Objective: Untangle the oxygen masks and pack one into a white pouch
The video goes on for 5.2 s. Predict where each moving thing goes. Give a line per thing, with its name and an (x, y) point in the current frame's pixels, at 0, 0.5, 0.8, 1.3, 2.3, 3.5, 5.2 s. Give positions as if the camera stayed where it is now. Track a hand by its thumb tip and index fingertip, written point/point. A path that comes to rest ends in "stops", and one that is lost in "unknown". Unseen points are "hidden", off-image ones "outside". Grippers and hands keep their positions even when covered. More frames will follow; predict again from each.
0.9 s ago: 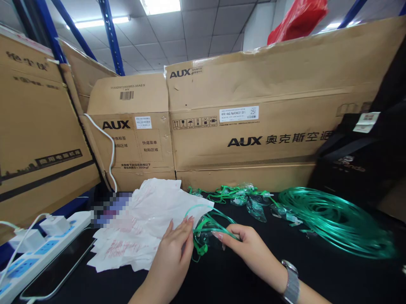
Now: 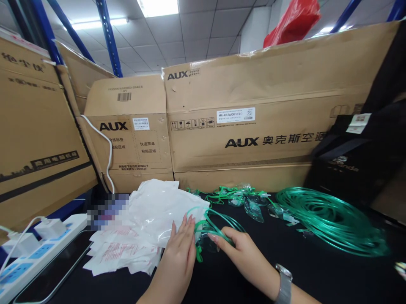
oxygen mask with green tubing: (211, 230) (210, 233) (212, 238) (219, 238) (219, 251) (216, 226) (226, 207)
white pouch with clear front: (174, 211) (175, 212) (172, 208) (179, 217) (183, 218) (188, 204) (224, 213)
left hand: (191, 240)/(200, 219) (193, 242)/(203, 222) (199, 248)/(213, 230) (202, 249)/(208, 233) (203, 252)/(212, 234) (191, 211)/(196, 196) (237, 267)/(241, 236)
right hand: (212, 234)/(220, 250) (212, 241)/(209, 227) (212, 244)/(203, 232) (205, 269)/(190, 239) (223, 228)/(223, 233) (232, 211)/(228, 222) unknown

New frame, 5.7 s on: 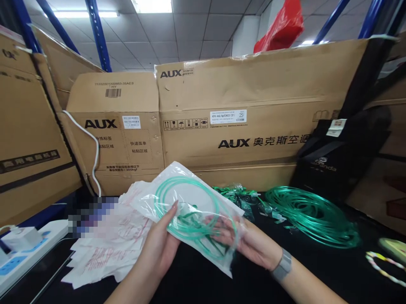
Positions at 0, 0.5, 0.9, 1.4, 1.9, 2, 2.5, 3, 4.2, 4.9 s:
oxygen mask with green tubing: (193, 216) (184, 209) (186, 211) (182, 206) (203, 224) (209, 230) (203, 226) (208, 229) (182, 209) (182, 210)
white pouch with clear front: (192, 215) (180, 206) (181, 209) (179, 205) (205, 224) (214, 234) (207, 227) (212, 233) (184, 211) (183, 211)
left hand: (179, 204)/(181, 195) (175, 200)/(175, 190) (179, 205)/(181, 196) (174, 199)/(177, 192) (194, 213)/(199, 208) (199, 218)/(204, 212) (199, 219)/(198, 209) (211, 232)/(207, 216) (188, 212)/(178, 197) (180, 212)/(179, 200)
right hand: (222, 216)/(212, 215) (218, 219)/(213, 228) (221, 214)/(217, 211) (217, 227)/(213, 228) (223, 220)/(213, 212) (224, 221)/(213, 218) (215, 235)/(213, 232) (214, 229)/(212, 233) (225, 208)/(218, 221) (278, 189)/(281, 185)

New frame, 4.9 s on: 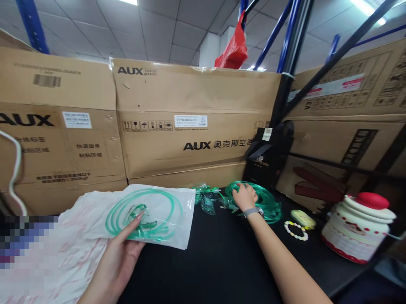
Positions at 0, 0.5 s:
oxygen mask with green tubing: (143, 216) (174, 248)
white pouch with clear front: (145, 216) (190, 249)
left hand: (141, 218)/(140, 205) (161, 228)/(169, 220)
right hand: (233, 182)/(235, 179) (193, 215)/(185, 197)

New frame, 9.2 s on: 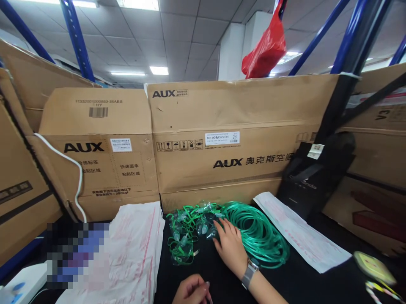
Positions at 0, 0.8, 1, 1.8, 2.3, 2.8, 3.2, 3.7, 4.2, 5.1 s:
clear oxygen mask with connector: (216, 230) (205, 267) (203, 272) (216, 298) (208, 268) (207, 209) (207, 217) (208, 207) (208, 212) (201, 213)
metal nose clip strip: (195, 253) hidden hidden (199, 258) (215, 236) (229, 216) (235, 217) (213, 221) (207, 233) (196, 237)
left hand: (211, 278)/(207, 295) (204, 275)/(200, 254) (207, 282)/(202, 272) (214, 299)/outside (204, 269)/(207, 263) (205, 218)/(207, 210) (195, 221)/(198, 211) (189, 223)/(198, 216) (207, 242)/(205, 221) (201, 238)/(203, 228)
right hand: (220, 237)/(214, 223) (209, 255)/(213, 265) (205, 256)/(206, 268) (203, 256)/(203, 261) (215, 236)/(216, 244) (232, 232)/(234, 237) (239, 234)/(241, 239) (214, 236)/(210, 243) (209, 245)/(203, 246) (201, 238)/(195, 245)

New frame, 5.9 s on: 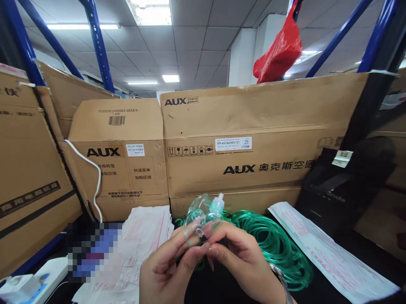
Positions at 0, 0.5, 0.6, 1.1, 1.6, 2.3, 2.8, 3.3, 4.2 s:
metal nose clip strip: (200, 234) (204, 243) (203, 236) (199, 235) (190, 226) (183, 221) (187, 219) (183, 224) (184, 220)
left hand: (206, 243)/(203, 227) (206, 247)/(213, 232) (204, 247)/(215, 235) (205, 242)/(207, 231) (199, 227)/(202, 222) (196, 223)/(191, 213) (200, 224)/(194, 211) (198, 229)/(193, 219) (197, 225)/(195, 217)
right hand: (207, 245)/(206, 253) (209, 244)/(208, 255) (208, 242)/(212, 255) (206, 241)/(215, 255) (202, 240)/(206, 259) (205, 227)/(202, 239) (211, 218)/(215, 228) (210, 225)/(215, 231) (209, 225)/(212, 245)

